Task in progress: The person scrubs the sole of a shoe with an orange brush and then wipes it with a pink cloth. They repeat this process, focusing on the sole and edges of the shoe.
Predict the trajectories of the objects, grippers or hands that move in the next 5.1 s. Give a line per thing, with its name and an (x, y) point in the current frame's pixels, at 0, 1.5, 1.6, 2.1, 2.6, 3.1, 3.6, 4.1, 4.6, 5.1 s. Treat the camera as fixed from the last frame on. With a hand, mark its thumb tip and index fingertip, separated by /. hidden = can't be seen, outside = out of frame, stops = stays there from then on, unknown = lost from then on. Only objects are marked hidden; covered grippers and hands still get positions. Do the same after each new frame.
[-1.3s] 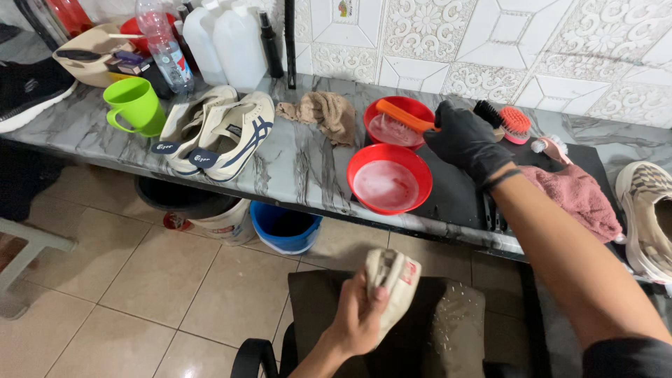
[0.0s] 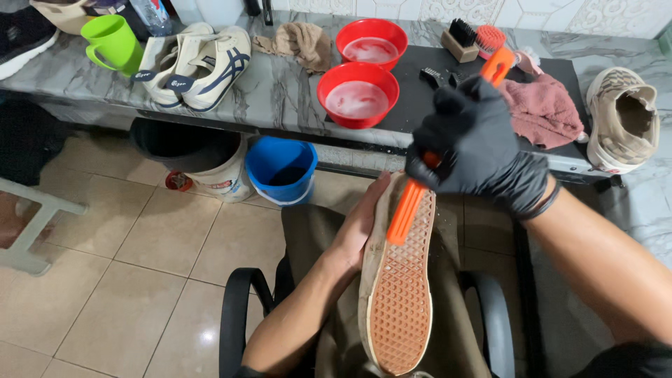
beige sneaker with brown waffle sole: (399, 275) (392, 261) (394, 265) (393, 266) (392, 271) (392, 266) (395, 268) (394, 264) stops
orange long-handled brush: (446, 147) (439, 154) (437, 156) (453, 139) (432, 179) (439, 168) (482, 119) (465, 155) (452, 166) (433, 173)
left hand: (397, 178)/(418, 189) (390, 177)/(407, 183) (392, 178)/(410, 185) (398, 188)/(413, 201) (399, 188)/(414, 206) (402, 184)/(410, 203) (410, 182)/(414, 206) (413, 179)/(416, 195) (400, 190)/(405, 213) (393, 201)/(403, 219)
right hand: (408, 153)/(439, 155) (404, 158)/(429, 159) (403, 162)/(425, 163) (415, 148)/(439, 141) (422, 134)/(449, 127) (403, 178)/(429, 179) (407, 193)/(432, 187) (431, 159)/(460, 156) (425, 159)/(447, 169) (409, 165)/(435, 181)

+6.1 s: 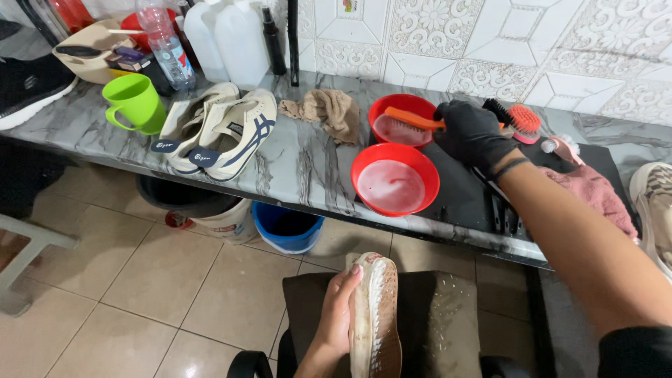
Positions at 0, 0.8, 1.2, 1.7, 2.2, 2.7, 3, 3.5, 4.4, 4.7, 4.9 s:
beige sneaker with brown waffle sole: (375, 320) (395, 359) outside outside outside stops
orange long-handled brush: (441, 125) (480, 236) (488, 302) (492, 287) (490, 306) (499, 289) (498, 297) (479, 296) (489, 298) (503, 294) (508, 280)
left hand: (361, 274)/(379, 278) (367, 288)/(387, 279) (441, 323)/(463, 326) (425, 322)/(441, 327) (444, 318)/(453, 330) (451, 323)/(455, 345) (447, 319)/(450, 335) (435, 301)/(450, 312) (435, 308)/(440, 314) (436, 313)/(443, 321) (439, 312)/(446, 322)
right hand: (438, 136)/(437, 124) (482, 254)/(472, 236) (490, 289)/(500, 311) (489, 272)/(488, 296) (460, 306)/(482, 314) (472, 282)/(490, 290) (486, 272)/(510, 279) (441, 310)/(469, 308) (493, 244)/(514, 251) (490, 265)/(513, 265) (474, 281)/(500, 291)

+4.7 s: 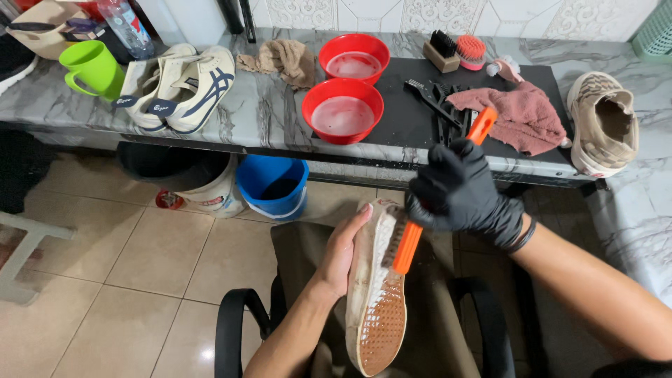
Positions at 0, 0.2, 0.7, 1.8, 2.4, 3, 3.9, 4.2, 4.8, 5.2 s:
beige sneaker with brown waffle sole: (378, 288) (380, 289) (382, 292) (381, 283) (379, 280) (376, 273) (364, 255) (350, 232) (342, 224) (345, 232)
orange long-handled brush: (439, 191) (445, 182) (441, 173) (451, 180) (432, 207) (426, 213) (449, 53) (398, 45) (392, 51) (389, 98)
left hand: (378, 212)/(388, 221) (380, 210)/(390, 221) (388, 212)/(392, 227) (376, 199)/(387, 203) (371, 194)/(383, 196) (363, 194)/(374, 195) (332, 187)/(356, 182) (322, 181)/(341, 174) (316, 181)/(335, 180) (302, 178)/(331, 173)
right hand: (426, 168)/(445, 164) (417, 188)/(440, 193) (412, 172)/(437, 183) (409, 199)/(434, 196) (398, 232)/(422, 225) (390, 240)/(417, 229) (436, 54)/(443, 44) (395, 61)/(400, 45) (394, 69)/(389, 52) (396, 118)/(380, 95)

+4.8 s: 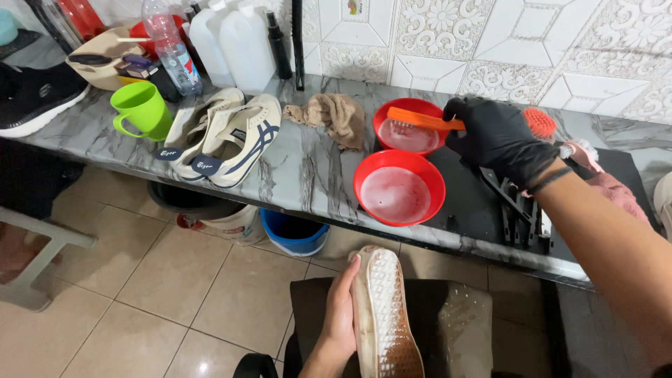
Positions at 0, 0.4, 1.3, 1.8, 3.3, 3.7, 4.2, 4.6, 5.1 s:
beige sneaker with brown waffle sole: (383, 318) (389, 336) outside outside outside (426, 377) outside outside outside
orange long-handled brush: (454, 125) (447, 177) (487, 306) (535, 267) (499, 285) (472, 335) (498, 276) (519, 266) (516, 270)
left hand: (358, 265)/(378, 261) (347, 268)/(376, 258) (415, 282)/(426, 274) (414, 297)/(425, 289) (411, 280)/(422, 269) (401, 272)/(422, 267) (416, 289)/(430, 280) (414, 290)/(428, 284) (434, 306)/(440, 303)
right hand: (454, 144)/(449, 125) (452, 199)/(437, 172) (452, 310)/(473, 312) (486, 271)/(510, 270) (458, 288)/(484, 295) (426, 347)/(451, 346) (456, 284)/(476, 279) (471, 270)/(493, 269) (473, 272)/(493, 271)

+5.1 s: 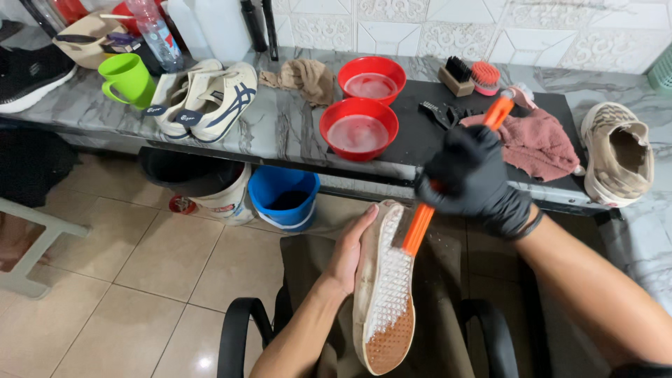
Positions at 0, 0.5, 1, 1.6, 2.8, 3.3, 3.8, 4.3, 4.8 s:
orange long-handled brush: (454, 175) (430, 210) (449, 178) (450, 180) (467, 162) (437, 195) (437, 197) (442, 192) (450, 187)
left hand: (387, 208)/(395, 213) (396, 206)/(410, 220) (399, 207)/(409, 219) (398, 219)/(406, 232) (392, 210)/(396, 224) (398, 216)/(398, 231) (391, 221)/(395, 236) (394, 216)/(400, 238) (392, 221)/(398, 242)
right hand: (420, 182)/(437, 181) (393, 219)/(427, 226) (420, 172)/(439, 182) (422, 172)/(442, 183) (435, 158)/(462, 169) (398, 210)/(420, 205) (426, 155)/(447, 164) (413, 187)/(441, 198) (426, 175)/(440, 193)

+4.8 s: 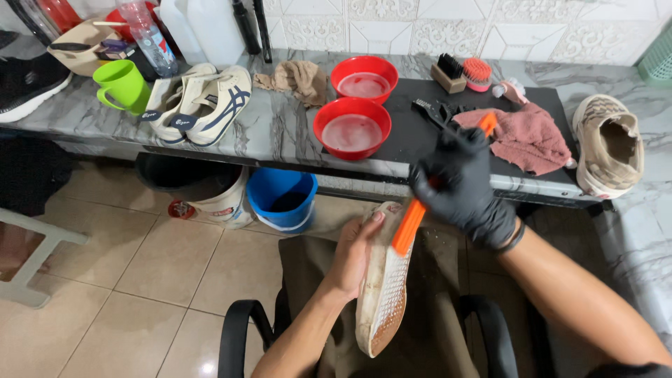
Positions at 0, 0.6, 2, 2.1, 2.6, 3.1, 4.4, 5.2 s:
beige sneaker with brown waffle sole: (383, 279) (383, 280) (386, 284) (391, 282) (381, 285) (384, 278) (368, 277) (373, 265)
orange long-handled brush: (441, 184) (447, 212) (440, 231) (428, 241) (449, 227) (425, 247) (439, 176) (413, 127)
pink cloth: (528, 138) (528, 138) (528, 138) (528, 138) (528, 138) (528, 138) (528, 138) (550, 113)
left hand: (384, 219)/(391, 240) (382, 223)/(384, 243) (372, 212)/(385, 220) (382, 214)/(396, 223) (357, 211)/(372, 219) (360, 212)/(374, 214) (345, 213)/(359, 214) (347, 207)/(370, 197)
right hand: (416, 172)/(431, 190) (453, 184)/(450, 212) (453, 206)/(446, 231) (435, 216)/(425, 246) (444, 203)/(445, 230) (429, 220)/(427, 250) (449, 193)/(450, 185) (591, 98)/(602, 97)

